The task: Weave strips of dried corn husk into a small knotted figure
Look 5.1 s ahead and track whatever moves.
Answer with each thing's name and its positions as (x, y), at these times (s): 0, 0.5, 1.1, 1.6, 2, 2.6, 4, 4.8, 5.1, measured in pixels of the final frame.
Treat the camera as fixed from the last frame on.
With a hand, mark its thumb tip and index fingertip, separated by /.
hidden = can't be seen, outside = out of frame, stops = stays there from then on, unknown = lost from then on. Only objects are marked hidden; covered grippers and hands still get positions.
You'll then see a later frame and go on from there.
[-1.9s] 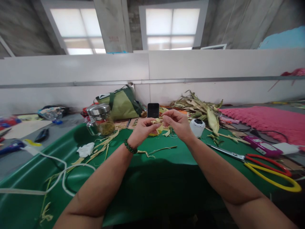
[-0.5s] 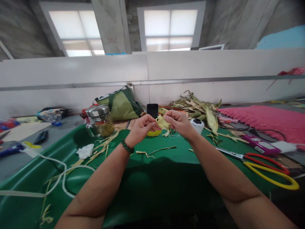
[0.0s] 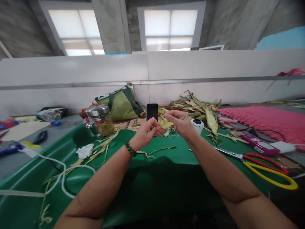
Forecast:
knotted corn husk strips: (159, 128) (161, 125) (162, 126) (158, 125) (154, 123) (153, 123) (161, 126) (160, 125) (158, 128)
left hand: (164, 126)/(158, 129) (163, 128)/(158, 126) (161, 124)/(162, 130) (164, 130)/(160, 133) (162, 126)/(157, 131) (155, 121)/(149, 126) (162, 131)/(157, 110) (163, 131)/(162, 129) (160, 127)/(157, 132)
right hand: (164, 114)/(165, 117) (165, 113)/(166, 117) (165, 113)/(166, 117) (156, 122)/(157, 124) (162, 117)/(165, 124) (164, 123)/(174, 129) (157, 133)/(161, 129) (154, 124)/(159, 125) (158, 125)/(162, 126)

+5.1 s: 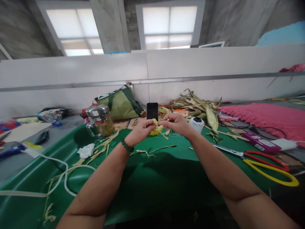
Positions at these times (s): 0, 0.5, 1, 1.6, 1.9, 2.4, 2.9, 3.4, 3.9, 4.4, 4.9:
knotted corn husk strips: (158, 127) (159, 129) (163, 129) (162, 129) (160, 132) (159, 128) (158, 126) (158, 124) (159, 126) (160, 116) (156, 121)
left hand: (160, 126)/(157, 131) (163, 131)/(163, 132) (165, 131)/(163, 133) (166, 133)/(163, 136) (165, 128)/(159, 134) (166, 133)/(163, 135) (164, 127)/(162, 131) (162, 122)/(162, 131) (163, 130)/(160, 135) (160, 120)/(158, 116) (160, 124)/(160, 126)
right hand: (158, 124)/(162, 125) (158, 123)/(162, 126) (164, 113)/(167, 117) (159, 123)/(163, 127) (161, 119)/(163, 123) (158, 124)/(161, 127) (158, 122)/(166, 129) (161, 119)/(168, 124) (157, 118)/(165, 128) (163, 110)/(165, 115) (159, 118)/(161, 121)

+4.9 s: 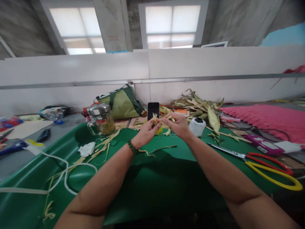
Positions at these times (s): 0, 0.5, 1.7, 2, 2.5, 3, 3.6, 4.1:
knotted corn husk strips: (157, 121) (160, 128) (161, 131) (158, 125) (159, 126) (154, 121) (156, 122) (159, 124)
left hand: (161, 124)/(161, 126) (164, 128)/(161, 134) (166, 130)/(167, 136) (161, 119)/(158, 130) (163, 124)/(163, 128) (157, 115)/(158, 121) (158, 115)/(159, 122) (164, 123)/(162, 127)
right hand: (161, 118)/(162, 121) (164, 119)/(163, 116) (162, 118)/(166, 117) (166, 110)/(166, 120) (164, 114)/(163, 113) (158, 124)/(158, 128) (158, 126)/(155, 126) (161, 121)/(161, 123)

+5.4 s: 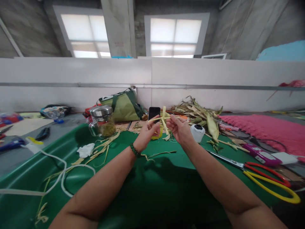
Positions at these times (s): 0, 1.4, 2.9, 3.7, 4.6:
knotted corn husk strips: (163, 119) (162, 132) (161, 129) (158, 128) (155, 124)
left hand: (159, 120)/(160, 116) (169, 131)/(166, 136) (162, 129)/(162, 126) (161, 125)/(161, 129) (154, 121)/(160, 123)
right hand: (170, 115)/(170, 118) (164, 123)/(166, 127) (162, 130)/(165, 135) (161, 131)/(162, 134) (156, 126)/(156, 128)

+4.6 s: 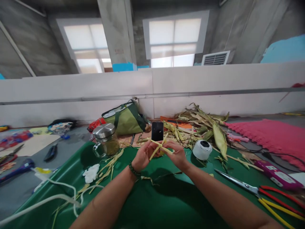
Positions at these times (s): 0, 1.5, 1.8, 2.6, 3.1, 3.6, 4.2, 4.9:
knotted corn husk strips: (160, 146) (161, 154) (160, 153) (161, 155) (163, 145) (160, 150) (162, 151) (160, 154)
left hand: (158, 145)/(164, 145) (163, 146)/(165, 157) (167, 155)/(167, 158) (165, 152)/(160, 155) (149, 137)/(154, 144) (161, 145)/(164, 151) (165, 151)/(167, 154) (164, 150)/(165, 158)
right hand: (161, 148)/(161, 149) (165, 146)/(170, 154) (163, 150)/(164, 154) (160, 157)/(160, 158) (165, 146)/(164, 145) (161, 153)/(161, 152) (163, 148)/(164, 154) (164, 147)/(166, 150)

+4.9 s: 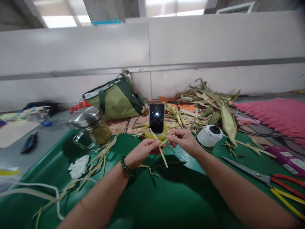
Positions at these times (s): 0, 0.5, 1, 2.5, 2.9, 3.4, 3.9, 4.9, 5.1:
left hand: (165, 141)/(166, 149) (167, 144)/(164, 153) (165, 140)/(160, 142) (163, 138)/(165, 144) (169, 145)/(168, 150) (167, 144)/(167, 149) (160, 138)/(162, 140) (165, 143)/(167, 132) (165, 142)/(167, 137)
right hand: (165, 138)/(167, 141) (165, 136)/(167, 140) (161, 148)/(159, 148) (163, 145)/(166, 147) (164, 142)/(166, 142) (167, 140)/(170, 141) (167, 142)/(159, 139) (165, 144)/(163, 144) (164, 145)/(166, 144)

